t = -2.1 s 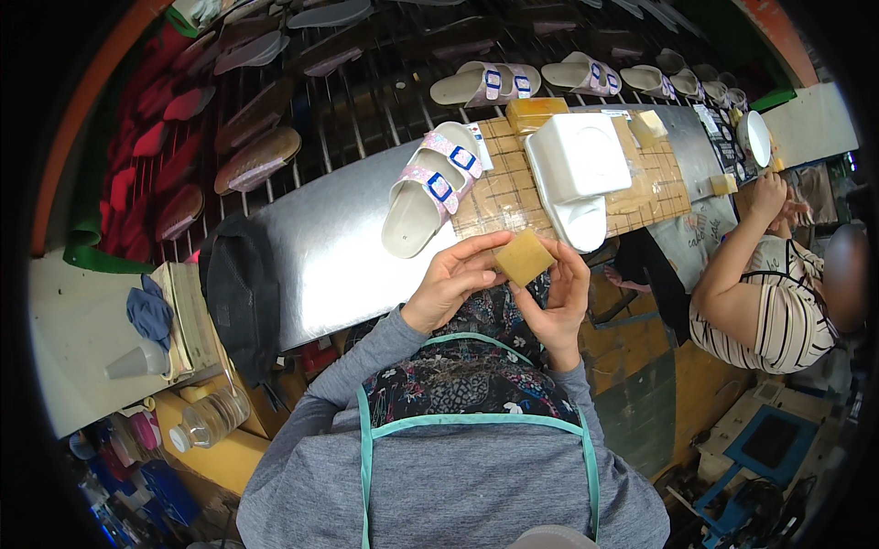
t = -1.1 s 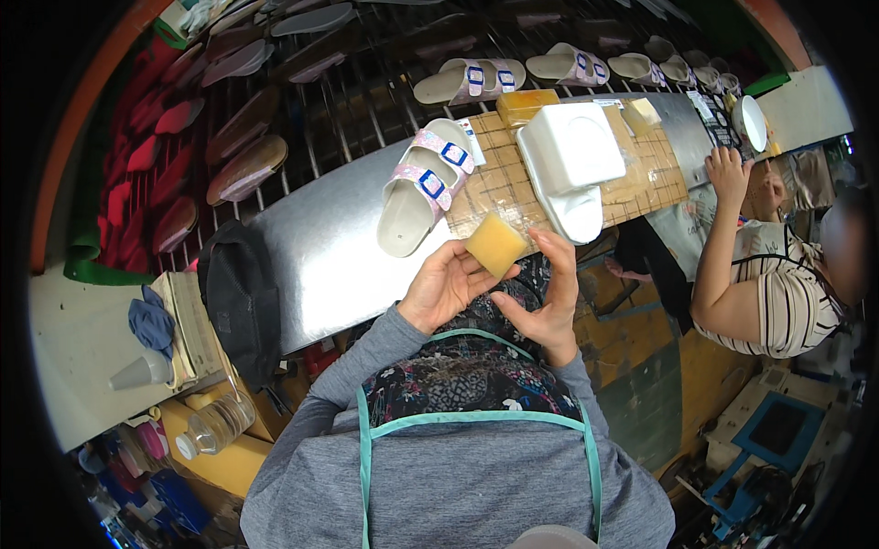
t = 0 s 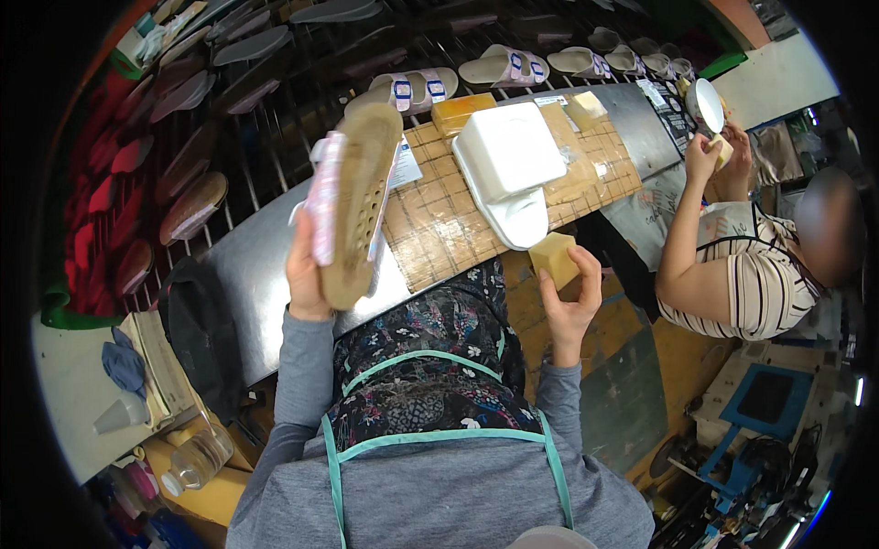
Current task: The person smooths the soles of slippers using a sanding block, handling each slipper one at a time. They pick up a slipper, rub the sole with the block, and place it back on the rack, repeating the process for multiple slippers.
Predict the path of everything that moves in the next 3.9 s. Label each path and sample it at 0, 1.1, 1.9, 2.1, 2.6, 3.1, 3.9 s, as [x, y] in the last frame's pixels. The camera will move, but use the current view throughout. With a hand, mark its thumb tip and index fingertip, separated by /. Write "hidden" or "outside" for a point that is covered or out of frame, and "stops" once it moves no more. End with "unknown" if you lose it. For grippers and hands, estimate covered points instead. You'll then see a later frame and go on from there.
yellow sponge-like sanding block: [554, 259] [458, 250] [376, 233] [379, 237] [396, 264] [408, 281] [355, 281]
pink-strapped slipper with blue buckles: [353, 206] [399, 233] [366, 261] [366, 260] [388, 229] [388, 201] [253, 201]
left hand: [309, 215]/[344, 188] [334, 223]/[399, 201] [307, 264]/[366, 230] [310, 260]/[367, 227] [324, 224]/[389, 198] [318, 200]/[395, 170] [234, 292]/[248, 208]
right hand: [546, 272]/[570, 248] [461, 278]/[488, 232] [389, 266]/[381, 221] [394, 266]/[384, 225] [411, 290]/[394, 254] [431, 296]/[414, 251] [364, 313]/[363, 257]

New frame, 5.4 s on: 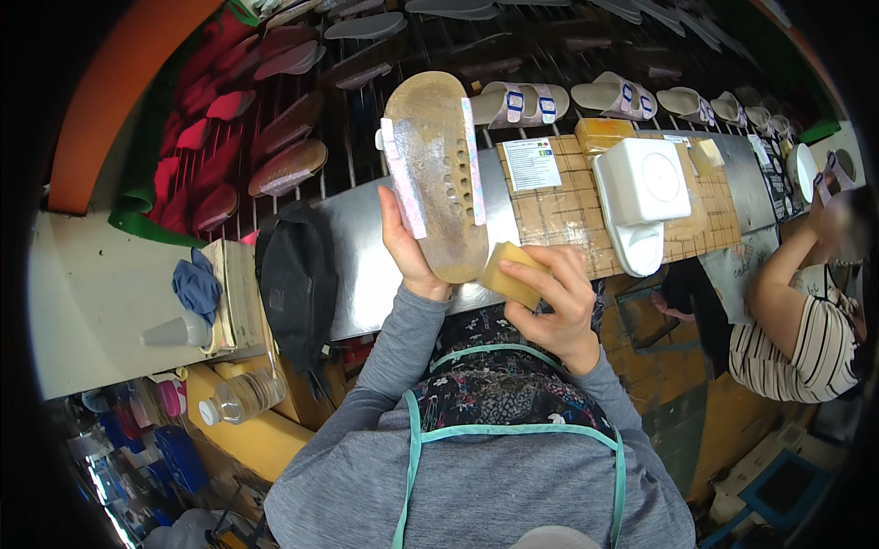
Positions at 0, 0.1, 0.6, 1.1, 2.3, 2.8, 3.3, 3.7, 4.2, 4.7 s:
yellow sponge-like sanding block: [514, 274] [526, 264] [623, 268] [648, 271] [536, 233] [532, 263] [528, 291] [499, 272] [508, 222] [530, 249]
pink-strapped slipper with blue buckles: [435, 176] [438, 173] [483, 168] [445, 233] [493, 268] [510, 238] [509, 199] [426, 182] [386, 193] [406, 200]
left hand: [377, 192]/[425, 161] [380, 188]/[429, 157] [400, 164]/[445, 145] [328, 188]/[379, 144] [493, 190]/[512, 216] [500, 152]/[518, 178] [483, 113]/[504, 133] [365, 124]/[400, 128] [331, 151]/[375, 139] [335, 161]/[382, 130]
right hand: [512, 293]/[506, 256] [519, 287]/[523, 247] [616, 284]/[634, 258] [644, 278]/[657, 259] [538, 261]/[544, 222] [539, 288]/[535, 255] [541, 306]/[532, 273] [503, 295]/[498, 258] [499, 256]/[524, 215] [512, 258]/[546, 228]

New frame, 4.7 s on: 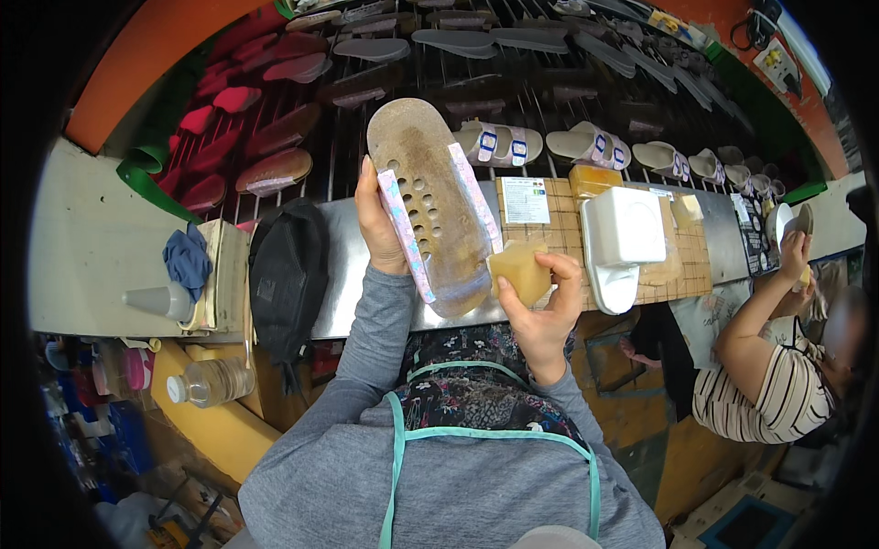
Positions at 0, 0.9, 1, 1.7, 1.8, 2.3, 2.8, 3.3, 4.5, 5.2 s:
yellow sponge-like sanding block: [521, 273] [510, 261] [508, 261] [533, 243] [539, 209] [541, 281] [592, 296] [617, 306] [498, 297] [526, 249]
pink-strapped slipper with blue buckles: [434, 206] [452, 204] [448, 203] [481, 216] [502, 240] [374, 143] [329, 138] stops
pink-strapped slipper with blue buckles: [493, 144] [493, 144] [493, 144] [493, 144] [493, 144] [493, 144] [493, 144] [491, 143] [496, 250] [488, 261]
left hand: [359, 164]/[406, 145] [373, 150]/[405, 143] [376, 149]/[406, 143] [448, 151]/[471, 175] [482, 173]/[496, 204] [330, 145]/[337, 136] [306, 144]/[298, 157] [454, 148]/[442, 143] [441, 240]/[488, 231] [445, 247]/[492, 243]
right hand: [503, 281]/[538, 256] [503, 284]/[524, 251] [498, 279]/[517, 247] [519, 258]/[557, 228] [526, 228]/[557, 199] [533, 295]/[550, 266] [580, 306]/[603, 285] [604, 314]/[624, 299] [504, 318]/[509, 280] [520, 277]/[535, 241]

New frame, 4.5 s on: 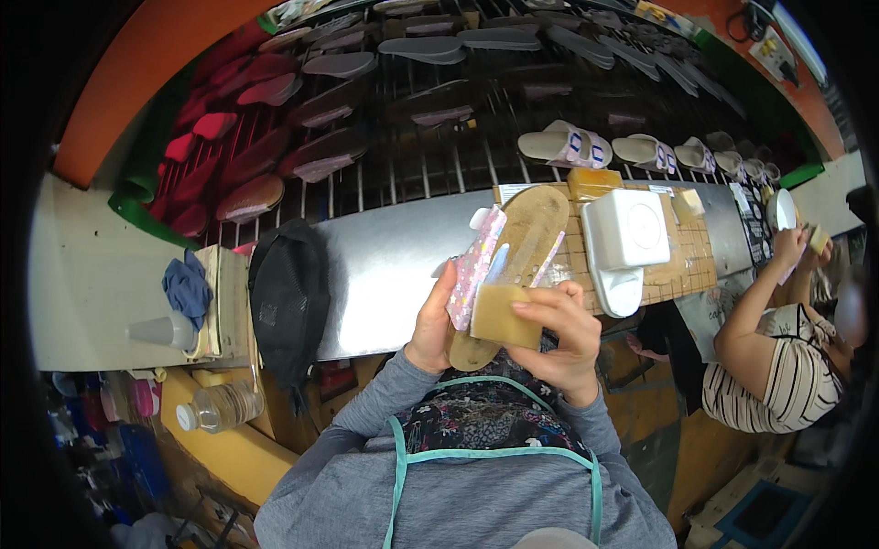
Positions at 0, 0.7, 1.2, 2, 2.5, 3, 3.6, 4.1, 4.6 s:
yellow sponge-like sanding block: [505, 316] [532, 266] [526, 299] [527, 300] [525, 298] [564, 282] [542, 287] [651, 316] [638, 315]
pink-strapped slipper with blue buckles: [503, 274] [482, 287] [533, 288] [602, 295] [649, 292] [650, 290] [700, 306] [619, 239] [660, 328]
left hand: [444, 259]/[491, 245] [449, 266]/[497, 258] [473, 234]/[522, 231] [426, 226]/[478, 191] [414, 218]/[466, 191] [442, 211]/[486, 196] [469, 200]/[516, 187] [411, 251]/[456, 176] [454, 184]/[519, 197]
right hand: [513, 335]/[516, 300] [527, 294]/[541, 259] [526, 322]/[535, 295] [512, 320]/[548, 280] [507, 309]/[540, 281] [549, 295]/[580, 267] [532, 308]/[554, 272] [640, 321]/[662, 308] [635, 315]/[648, 295]

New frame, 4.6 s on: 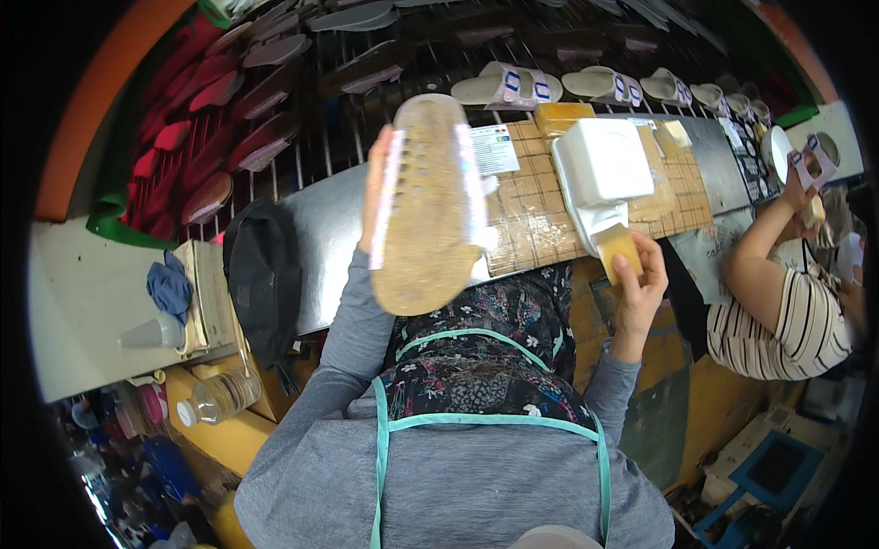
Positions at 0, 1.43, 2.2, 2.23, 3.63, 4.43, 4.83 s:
yellow sponge-like sanding block: [618, 253] [458, 223] [469, 210] [473, 187] [364, 226] [429, 209] [428, 254]
pink-strapped slipper with blue buckles: [427, 206] [414, 226] [396, 201] [397, 208] [305, 194] [347, 201] [342, 192]
left hand: [384, 134]/[462, 138] [414, 135]/[448, 163] [398, 103]/[425, 133] [396, 104]/[426, 134] [253, 178]/[292, 149] [283, 163]/[339, 133] [275, 155]/[330, 128]
right hand: [615, 252]/[628, 231] [462, 247]/[460, 212] [480, 244]/[482, 192] [476, 231]/[480, 179] [380, 249]/[353, 216] [425, 230]/[427, 193] [431, 277]/[416, 240]

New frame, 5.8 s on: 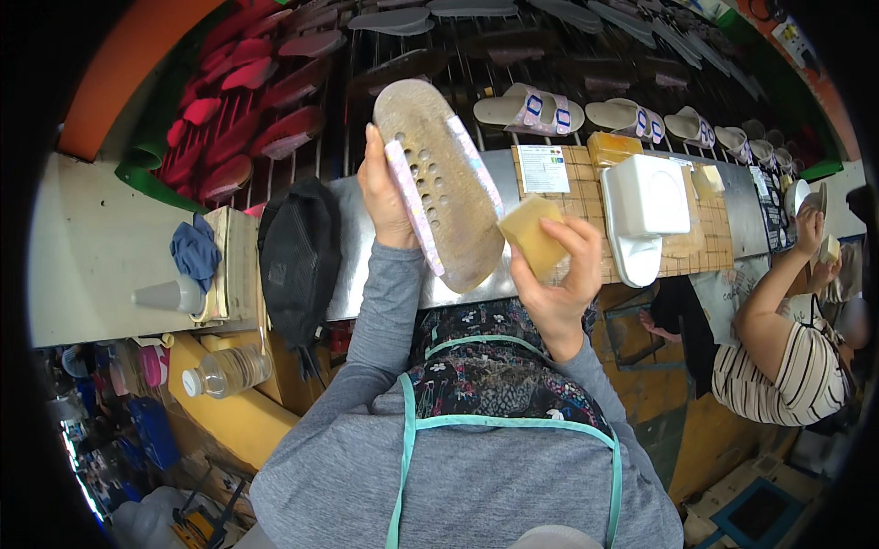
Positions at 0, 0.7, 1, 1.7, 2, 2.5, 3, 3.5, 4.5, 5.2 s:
yellow sponge-like sanding block: [536, 235] [517, 263] [521, 260] [583, 252] [654, 271] [661, 285] [649, 288] [574, 244] [574, 238] [560, 261]
pink-strapped slipper with blue buckles: [439, 185] [438, 153] [453, 158] [393, 127] [378, 117] stops
pink-strapped slipper with blue buckles: [529, 111] [529, 111] [529, 111] [529, 111] [529, 111] [530, 132] [528, 197] [546, 248] [534, 254] [562, 215]
left hand: [360, 133]/[410, 120] [352, 105]/[394, 94] [379, 111]/[412, 107] [372, 142]/[356, 134] [450, 97]/[449, 109] [516, 161]/[497, 162] [536, 224]/[533, 194] [493, 218]/[544, 221] [491, 225]/[537, 229] [516, 179]/[564, 182]
right hand: [514, 250]/[540, 222] [507, 279]/[519, 254] [519, 275]/[547, 243] [570, 269]/[615, 237] [634, 274]/[670, 264] [650, 290]/[672, 279] [644, 289]/[659, 276] [564, 265]/[595, 236] [561, 260]/[596, 229] [558, 282]/[575, 252]

